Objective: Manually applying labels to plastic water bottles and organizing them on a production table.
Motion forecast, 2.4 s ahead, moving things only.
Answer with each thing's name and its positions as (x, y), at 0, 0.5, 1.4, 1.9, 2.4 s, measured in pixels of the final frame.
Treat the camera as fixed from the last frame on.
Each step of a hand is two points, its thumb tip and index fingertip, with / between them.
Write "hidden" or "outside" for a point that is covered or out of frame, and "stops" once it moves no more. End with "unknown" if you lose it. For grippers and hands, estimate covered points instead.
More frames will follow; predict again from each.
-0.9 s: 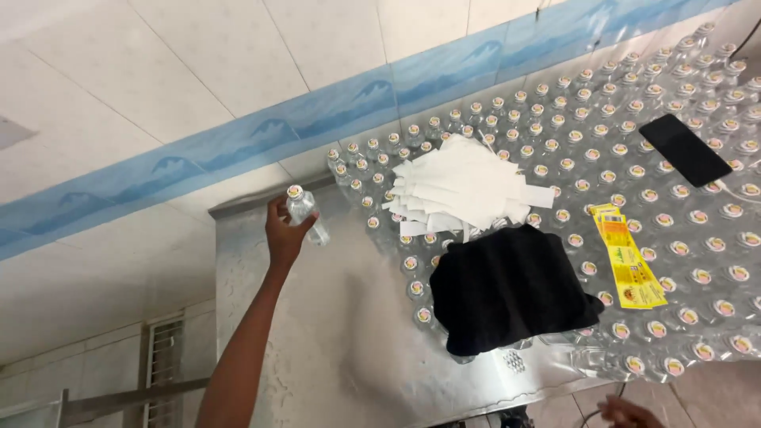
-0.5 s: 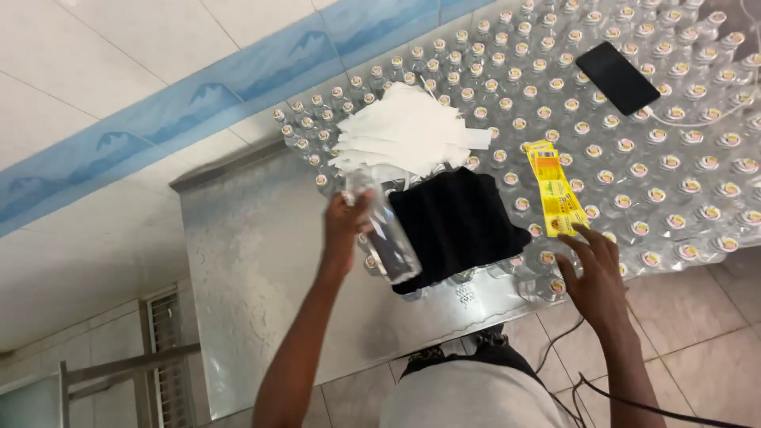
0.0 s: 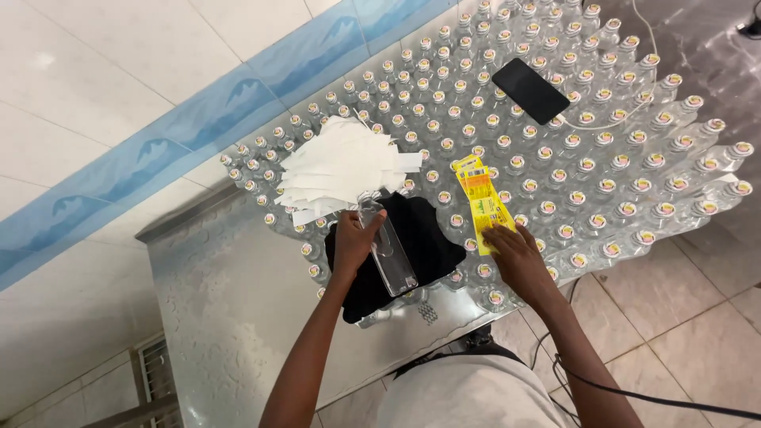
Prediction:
clear plastic water bottle: (388, 250) (385, 251) (371, 251) stops
yellow label with white backing: (484, 210) (488, 207) (414, 272) (425, 274) (386, 274)
left hand: (381, 213)/(358, 218) (377, 228)/(349, 218) (402, 266)/(393, 257) (408, 270)/(398, 262) (364, 249)/(346, 234)
right hand: (492, 256)/(481, 236) (504, 241)/(498, 233) (407, 276)/(408, 251) (434, 259)/(432, 257) (445, 267)/(445, 248)

